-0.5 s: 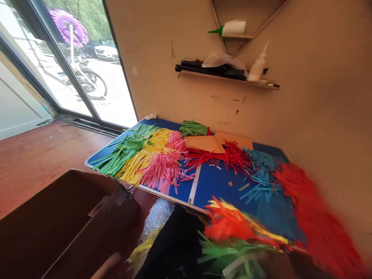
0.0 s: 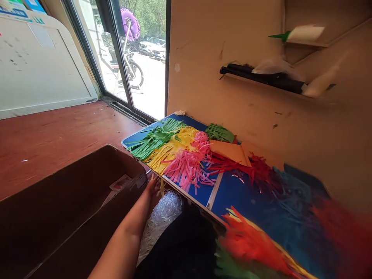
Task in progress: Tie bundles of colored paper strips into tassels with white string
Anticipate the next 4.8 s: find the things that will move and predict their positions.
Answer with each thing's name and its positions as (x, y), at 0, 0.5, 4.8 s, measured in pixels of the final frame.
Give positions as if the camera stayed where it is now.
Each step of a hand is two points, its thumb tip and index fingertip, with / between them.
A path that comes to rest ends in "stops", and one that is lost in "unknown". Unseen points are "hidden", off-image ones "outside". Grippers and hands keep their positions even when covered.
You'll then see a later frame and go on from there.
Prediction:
multicolored paper strip bundle: hidden (235, 223) (248, 209)

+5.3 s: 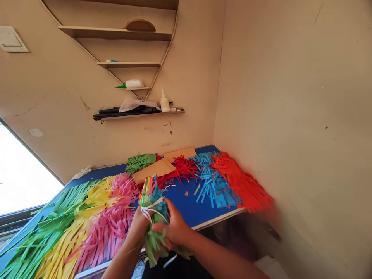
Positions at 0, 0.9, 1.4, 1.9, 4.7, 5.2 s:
multicolored paper strip bundle: (155, 221) (157, 226) (148, 239) (175, 245) (191, 208) (191, 208)
white string: (152, 209) (147, 214) (146, 232) hidden (185, 196) (185, 196)
white printed cardboard envelope: hidden hidden hidden hidden (262, 260) (142, 248)
left hand: (164, 204)/(166, 199) (161, 214)/(161, 210) (154, 238)/(156, 219) (178, 223)/(176, 216) unknown
right hand: (156, 219)/(160, 199) (160, 231)/(162, 217) (186, 211)/(187, 222) (168, 222)/(169, 224) (293, 241)/(312, 262) (200, 239)/(201, 247)

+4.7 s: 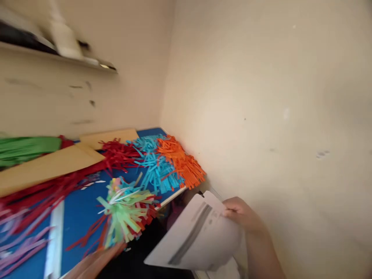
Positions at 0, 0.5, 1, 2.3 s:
white printed cardboard envelope: (198, 236) outside hidden outside
right hand: (220, 211)/(227, 220) (132, 263)/(134, 264) unknown

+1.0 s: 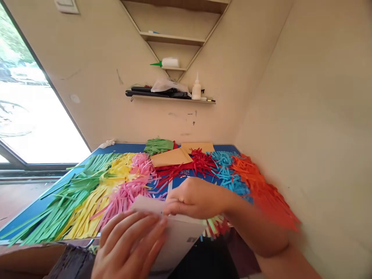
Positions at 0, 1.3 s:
white printed cardboard envelope: (171, 236) (180, 233)
left hand: (158, 229)/(162, 220) (177, 207)/(179, 210)
right hand: (162, 213)/(170, 215) (178, 193)/(179, 191)

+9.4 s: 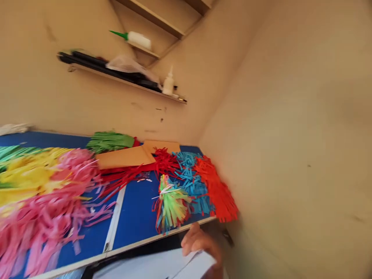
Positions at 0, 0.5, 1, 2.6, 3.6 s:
white printed cardboard envelope: (160, 267) (151, 241) (139, 244) (125, 217) (149, 254)
right hand: (199, 252)/(188, 254) (205, 276)/outside (168, 261)/(173, 260) (152, 254)/(169, 239) outside/(162, 273)

